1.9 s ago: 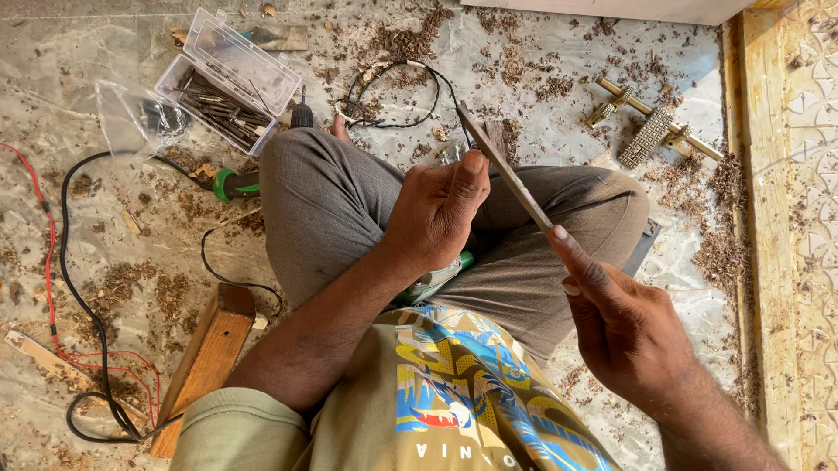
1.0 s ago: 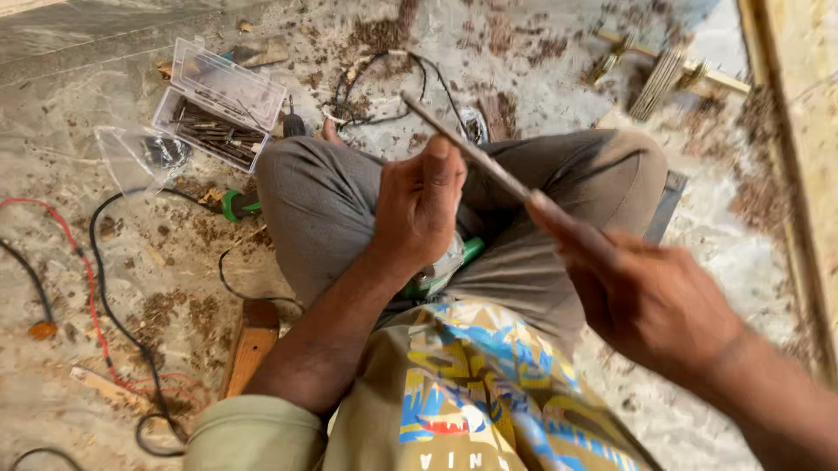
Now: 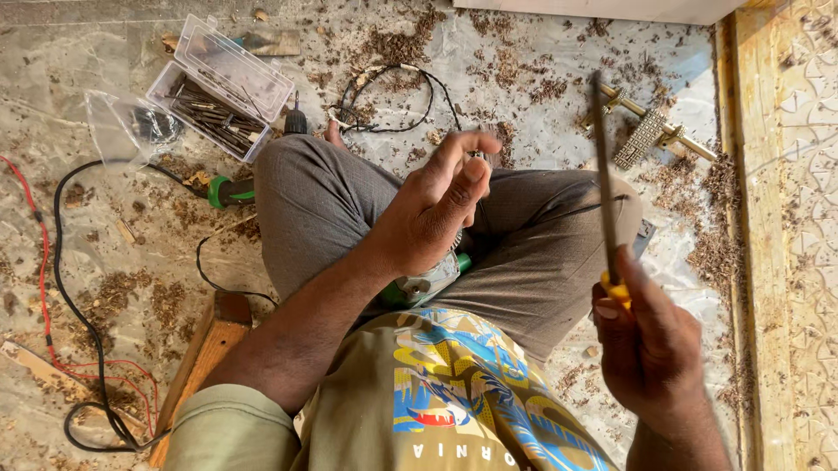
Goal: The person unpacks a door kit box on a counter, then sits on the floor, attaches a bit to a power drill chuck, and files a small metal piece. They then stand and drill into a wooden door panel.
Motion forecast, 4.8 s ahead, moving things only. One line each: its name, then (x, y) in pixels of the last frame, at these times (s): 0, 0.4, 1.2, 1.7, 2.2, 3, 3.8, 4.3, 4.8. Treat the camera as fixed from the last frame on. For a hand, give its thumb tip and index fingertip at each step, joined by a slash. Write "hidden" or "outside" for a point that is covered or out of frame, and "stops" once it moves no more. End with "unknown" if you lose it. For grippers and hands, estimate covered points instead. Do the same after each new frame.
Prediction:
metal file with yellow handle: (608, 209) (544, 221) (473, 175) (497, 234) (552, 213) (619, 182) (294, 57) stops
large green and silver power drill: (428, 281) (427, 286) (419, 308) (429, 286) (421, 290) (405, 297) (414, 226) (427, 204) (500, 112)
left hand: (464, 164)/(480, 181) (465, 173)/(452, 228) (467, 194)/(449, 238) (441, 189)/(431, 238) (482, 223)/(452, 260) (492, 245)/(443, 112) (416, 169)/(412, 138) (379, 123)/(343, 65) unknown
right hand: (600, 295)/(616, 247) (588, 319)/(581, 268) (542, 307)/(525, 229) (552, 327)/(528, 245) (572, 289)/(563, 232) (588, 276)/(637, 206) (438, 181)/(425, 142) (455, 253)/(466, 215) (508, 131)/(505, 93)

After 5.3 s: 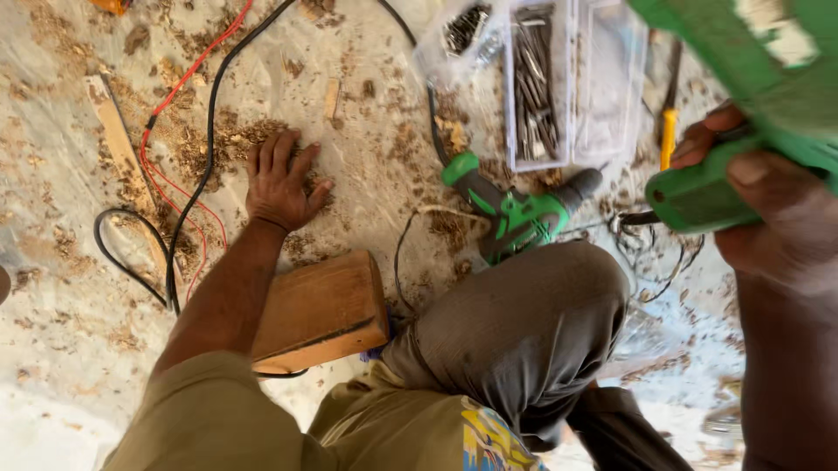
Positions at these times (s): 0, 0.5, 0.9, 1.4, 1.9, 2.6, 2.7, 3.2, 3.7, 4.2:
large green and silver power drill: (759, 79) outside outside hidden hidden hidden hidden hidden hidden hidden
left hand: (331, 179)/(318, 144) (330, 193)/(329, 149) (390, 208)/(376, 216) unknown
right hand: (732, 180)/(724, 156) outside outside unknown

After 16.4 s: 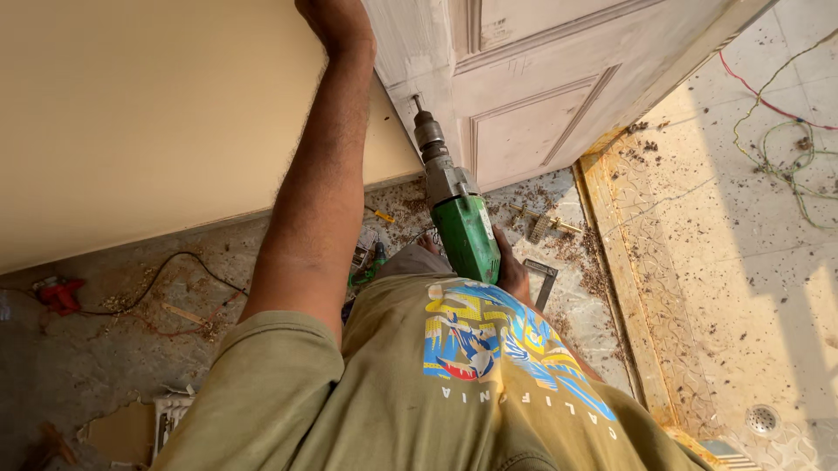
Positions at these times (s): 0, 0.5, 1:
large green and silver power drill: (457, 204) (463, 216) (516, 270)
right hand: (472, 273)/(499, 226) (482, 288)/(508, 245) (528, 337)/(554, 293)

